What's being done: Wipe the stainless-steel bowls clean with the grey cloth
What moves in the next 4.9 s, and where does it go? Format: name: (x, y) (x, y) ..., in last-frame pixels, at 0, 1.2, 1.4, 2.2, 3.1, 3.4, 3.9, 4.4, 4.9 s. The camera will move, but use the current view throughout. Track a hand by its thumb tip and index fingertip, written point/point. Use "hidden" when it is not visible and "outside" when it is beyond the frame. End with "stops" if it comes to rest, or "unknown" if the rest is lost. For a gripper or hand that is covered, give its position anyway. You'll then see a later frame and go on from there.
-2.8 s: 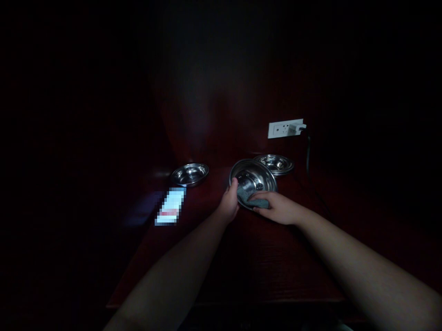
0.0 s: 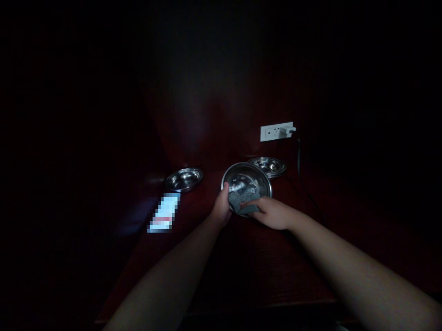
left hand: (228, 182)/(240, 182) (237, 186)/(236, 181) stops
right hand: (251, 214)/(238, 212) (247, 216)/(239, 209) (246, 215)/(238, 207) (254, 209)/(246, 211) (257, 208)/(253, 211) stops

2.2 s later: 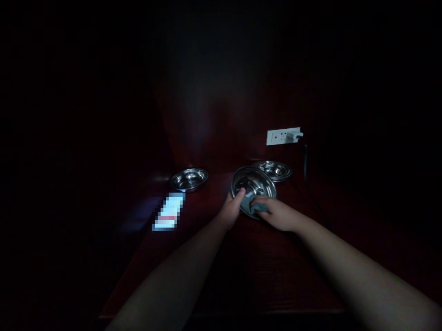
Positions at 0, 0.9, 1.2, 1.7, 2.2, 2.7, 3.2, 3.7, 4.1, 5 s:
grey cloth: (253, 204) (253, 205) (253, 205) (253, 205) (253, 204) (253, 205) (253, 205) (254, 205) (253, 204) (257, 196)
left hand: (244, 188)/(244, 184) (243, 188)/(243, 185) (243, 188)/(243, 185) (243, 188)/(243, 184) (243, 188)/(243, 184) (243, 188)/(244, 184) (243, 188)/(244, 184) (243, 188)/(244, 184) (244, 187)/(245, 185) (250, 194)/(244, 184)
right hand: (259, 212)/(251, 214) (262, 211)/(258, 214) (261, 212)/(259, 215) (260, 211)/(259, 214) (256, 211)/(257, 214) (256, 211)/(257, 214) (257, 211)/(258, 215) (257, 211)/(257, 215) (263, 210)/(260, 212) (264, 207)/(256, 202)

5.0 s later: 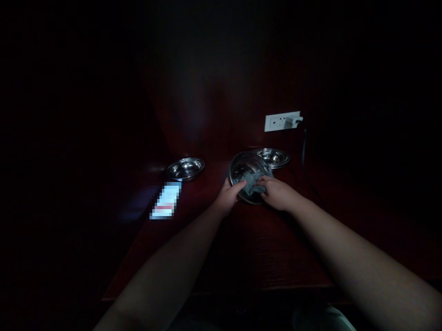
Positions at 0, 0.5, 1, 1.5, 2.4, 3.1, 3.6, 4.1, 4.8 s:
grey cloth: (253, 183) (250, 189) (247, 192) (252, 191) stops
left hand: (247, 181)/(241, 172) (243, 180)/(239, 173) (235, 173)/(238, 171) (246, 179)/(243, 173) stops
right hand: (260, 194)/(253, 189) (261, 196)/(254, 194) (252, 199)/(249, 203) (256, 199)/(250, 199) (258, 198)/(252, 199) (260, 196)/(252, 191) (260, 197)/(251, 191) (256, 198)/(250, 195) (255, 198)/(250, 198)

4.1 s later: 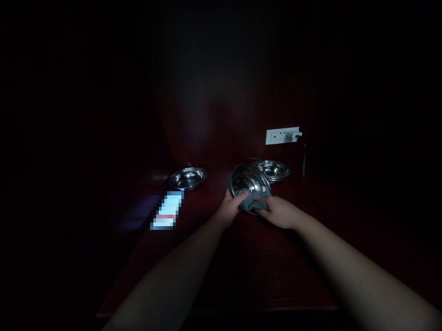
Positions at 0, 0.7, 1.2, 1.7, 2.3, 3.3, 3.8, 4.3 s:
right hand: (257, 210)/(251, 207) (257, 211)/(251, 210) (256, 210)/(252, 212) (255, 209)/(252, 212) (264, 206)/(256, 198) (252, 212)/(249, 216) (255, 212)/(254, 217) unknown

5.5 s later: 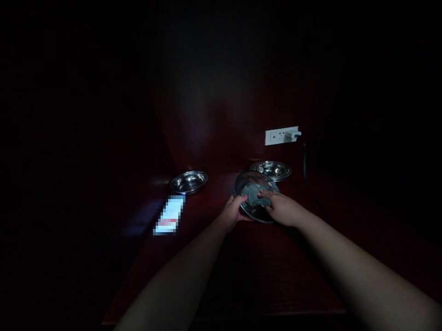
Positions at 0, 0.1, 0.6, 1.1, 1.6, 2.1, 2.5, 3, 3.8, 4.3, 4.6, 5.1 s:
stainless-steel bowl: (258, 197) (258, 197) (259, 196) (266, 202) (264, 199) (262, 197) (262, 196) (262, 196) (269, 203) (268, 202) (265, 199) (258, 194)
grey cloth: (257, 194) (257, 194) (257, 208) (255, 191) (259, 188) (258, 206) (256, 210) (256, 206) (259, 192) (260, 186) (261, 187) (256, 196)
left hand: (247, 196)/(247, 192) (247, 196)/(247, 191) (247, 194)/(247, 191) (251, 196)/(252, 192) (253, 198)/(251, 193) (252, 198)/(251, 193) (252, 197)/(250, 192) (252, 197)/(249, 192) (258, 202)/(256, 194) (256, 203)/(256, 196) (255, 200)/(254, 196) (251, 196)/(250, 191)
right hand: (265, 207)/(257, 195) (265, 206)/(257, 196) (264, 212)/(259, 213) (260, 206)/(247, 192) (270, 199)/(264, 194) (267, 211)/(262, 212) (261, 216)/(255, 217) (260, 214)/(255, 215) (263, 200)/(258, 197) (266, 195)/(263, 192) (265, 198)/(263, 193) (265, 209)/(260, 204)

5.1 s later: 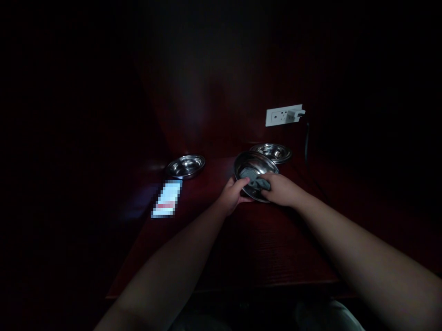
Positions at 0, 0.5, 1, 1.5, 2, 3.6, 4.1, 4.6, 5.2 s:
stainless-steel bowl: (256, 177) (253, 173) (251, 172) (248, 172) (250, 170) (247, 171) (247, 171) (253, 175) (255, 179)
grey cloth: (254, 179) (255, 186) (256, 188) (256, 189) (258, 190) (247, 194) (253, 193) (253, 190) (252, 188)
left hand: (249, 178)/(248, 174) (247, 176)/(244, 171) (245, 174)/(242, 170) (242, 172)/(240, 169) (243, 173)/(240, 170) (233, 169)/(238, 171) (235, 170)/(237, 170) (240, 173)/(242, 172) (242, 173)/(244, 174)
right hand: (263, 191)/(258, 187) (259, 194)/(257, 194) (253, 200)/(252, 196) (262, 182)/(246, 187) (265, 172)/(249, 187) (250, 198)/(244, 196) (255, 192)/(255, 200) (258, 190)/(256, 193) (259, 190)/(258, 190)

